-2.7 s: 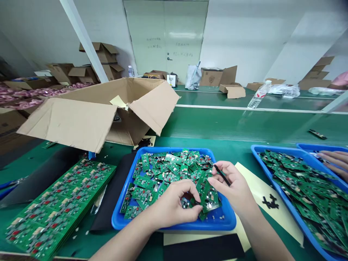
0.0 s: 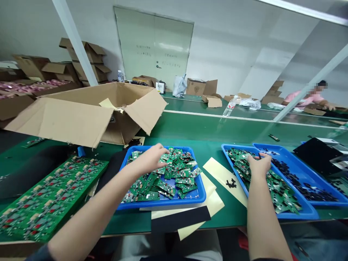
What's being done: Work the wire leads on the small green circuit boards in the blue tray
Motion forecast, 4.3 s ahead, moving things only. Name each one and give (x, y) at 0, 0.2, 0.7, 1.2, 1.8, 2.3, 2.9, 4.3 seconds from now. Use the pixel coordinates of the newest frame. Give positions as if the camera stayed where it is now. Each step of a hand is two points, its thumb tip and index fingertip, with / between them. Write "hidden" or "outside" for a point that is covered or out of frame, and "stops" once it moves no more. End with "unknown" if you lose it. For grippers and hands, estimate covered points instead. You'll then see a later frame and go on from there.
thin black foam strip: hidden hidden (189, 152) (195, 155) (200, 154) (200, 156) (196, 160) (195, 159)
left hand: (167, 165)/(170, 155) (168, 172)/(170, 163) (169, 168)/(176, 156) (173, 163)/(175, 152) (175, 161)/(170, 168) (175, 159)/(170, 166) (170, 156)/(166, 164) (173, 158)/(167, 168)
right hand: (250, 151)/(256, 151) (248, 153)/(257, 150) (182, 158)/(187, 150) (186, 157)/(191, 151) (192, 154)/(198, 151) (191, 155)/(198, 151) (188, 160)/(192, 155) (190, 158)/(193, 156)

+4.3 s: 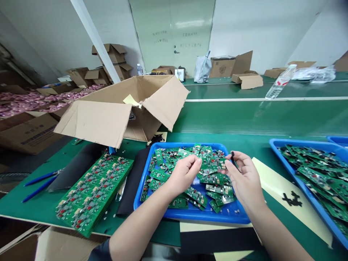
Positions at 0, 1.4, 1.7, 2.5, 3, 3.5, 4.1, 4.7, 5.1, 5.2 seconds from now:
small green circuit board: (215, 179) (214, 175) (211, 191) (207, 187) (205, 188) (206, 188) (206, 187) (209, 182) (206, 184) (206, 185)
thin black foam strip: (234, 161) (230, 167) (221, 174) (222, 175) (217, 176) (218, 177) (217, 176) (221, 174) (217, 176) (216, 177)
left hand: (203, 161)/(196, 172) (206, 175)/(198, 184) (209, 201)/(200, 211) (203, 194)/(196, 205) (198, 196)/(191, 204) (198, 196)/(191, 204) (197, 195)/(191, 203) (195, 182)/(192, 194) (193, 184)/(188, 198) (192, 185)/(188, 198)
right hand: (227, 161)/(230, 156) (222, 173)/(225, 167) (213, 182)/(216, 174) (209, 180)/(215, 170) (206, 184)/(211, 171) (207, 184)/(211, 172) (207, 183)/(212, 172) (209, 180)/(216, 172) (207, 180)/(214, 175) (206, 180)/(213, 176)

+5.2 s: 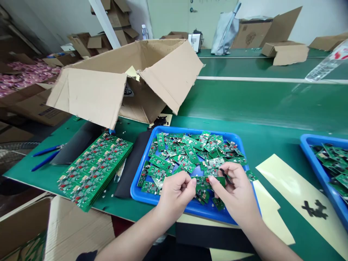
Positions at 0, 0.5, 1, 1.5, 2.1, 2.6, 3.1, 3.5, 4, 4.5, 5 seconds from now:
small green circuit board: (210, 183) (216, 185) (230, 184) (231, 185) (230, 180) (214, 153) (205, 152) (205, 158) (212, 168) (212, 167) (209, 164)
thin black foam strip: (224, 174) (220, 176) (235, 173) (234, 175) (254, 192) (279, 179) (245, 172) (224, 168) (222, 186) (224, 184) (224, 165)
left hand: (193, 180)/(187, 195) (196, 182)/(190, 194) (153, 183)/(152, 197) outside (216, 183)/(219, 184) (220, 142)/(226, 137) (220, 153)/(221, 149) (224, 159)/(219, 164) (235, 171)/(225, 175) (232, 169)/(222, 175) (224, 162)/(224, 169)
right hand: (210, 176)/(220, 172) (208, 177)/(217, 173) (219, 175)/(231, 169) (218, 177)/(230, 170) (223, 180)/(238, 179) (242, 173)/(272, 157) (236, 178)/(233, 147) (237, 186)/(223, 156) (237, 170)/(229, 167) (242, 161)/(236, 156) (232, 168)/(231, 177)

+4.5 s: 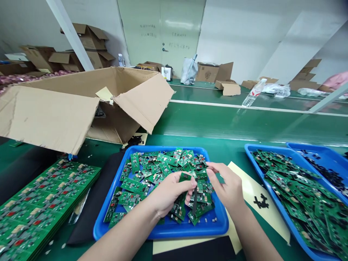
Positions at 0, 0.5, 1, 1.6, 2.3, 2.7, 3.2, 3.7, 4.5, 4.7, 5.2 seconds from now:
small green circuit board: (184, 183) (182, 180) (184, 188) (185, 191) (186, 191) (187, 190) (188, 189) (190, 186) (195, 179) (195, 177) (199, 178)
thin black foam strip: (195, 197) (195, 179) (197, 177) (193, 178) (193, 178) (193, 177) (195, 176) (195, 177) (200, 172) (200, 171) (203, 176)
left hand: (200, 181)/(193, 189) (193, 176)/(194, 182) (193, 175)/(198, 168) (192, 180)/(203, 174) (193, 177)/(204, 177) (194, 177)/(199, 188) (195, 177)/(196, 182) (197, 178)/(195, 186) (198, 180)/(199, 167) (198, 181)/(199, 167) (198, 182)/(201, 172)
right hand: (208, 173)/(204, 169) (201, 181)/(201, 190) (204, 182)/(203, 189) (199, 185)/(198, 194) (198, 184)/(197, 195) (198, 183)/(198, 195) (202, 178)/(203, 188) (201, 177)/(196, 171) (203, 171)/(207, 160) (202, 174)/(202, 176) (204, 177)/(204, 178)

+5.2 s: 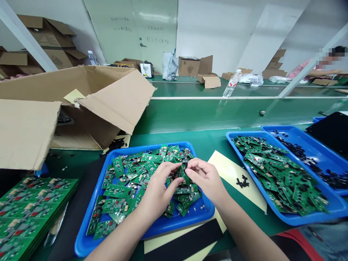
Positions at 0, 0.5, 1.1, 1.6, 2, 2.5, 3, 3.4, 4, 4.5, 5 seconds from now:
small green circuit board: (182, 173) (178, 174) (182, 176) (184, 178) (182, 177) (183, 181) (183, 190) (182, 181) (185, 177) (172, 168) (180, 173)
thin black foam strip: (185, 170) (180, 172) (193, 185) (186, 176) (187, 176) (186, 173) (188, 173) hidden hidden hidden (181, 172)
left hand: (181, 177)/(183, 167) (176, 175)/(179, 164) (178, 177)/(181, 166) (184, 186)/(186, 171) (184, 181)/(182, 164) (183, 180)/(182, 166) (188, 184)/(190, 176) (185, 181)/(184, 169) (180, 180)/(185, 169) (174, 173)/(174, 161) (179, 176)/(182, 169)
right hand: (186, 171)/(187, 172) (196, 167)/(192, 168) (188, 179)/(181, 169) (187, 178)/(188, 169) (187, 179)/(186, 172) (191, 171)/(186, 173) (194, 171)/(187, 170) (198, 170)/(199, 151) (191, 177)/(189, 179) (191, 180)/(185, 182) (185, 181)/(186, 179)

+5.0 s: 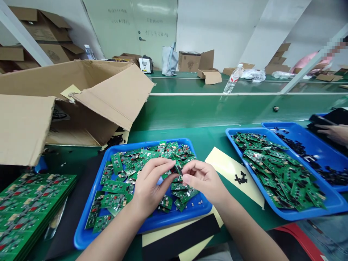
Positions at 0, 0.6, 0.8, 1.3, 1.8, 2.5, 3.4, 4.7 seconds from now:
small green circuit board: (177, 169) (180, 173) (180, 173) (180, 173) (180, 174) (180, 189) (176, 187) (179, 185)
thin black foam strip: (178, 168) (185, 176) (185, 176) (186, 176) (182, 172) (182, 170) (180, 168) (179, 165)
left hand: (176, 173)/(178, 165) (180, 178)/(182, 167) (179, 177)/(181, 167) (181, 179)/(182, 168) (182, 181)/(181, 169) (184, 178)/(183, 170) (183, 174)/(185, 173) (182, 171)/(185, 165)
right hand: (182, 178)/(183, 175) (186, 179)/(188, 183) (186, 180)/(188, 182) (185, 179)/(189, 182) (183, 176)/(183, 178) (192, 167)/(191, 164) (186, 171)/(180, 169) (186, 169)/(182, 170)

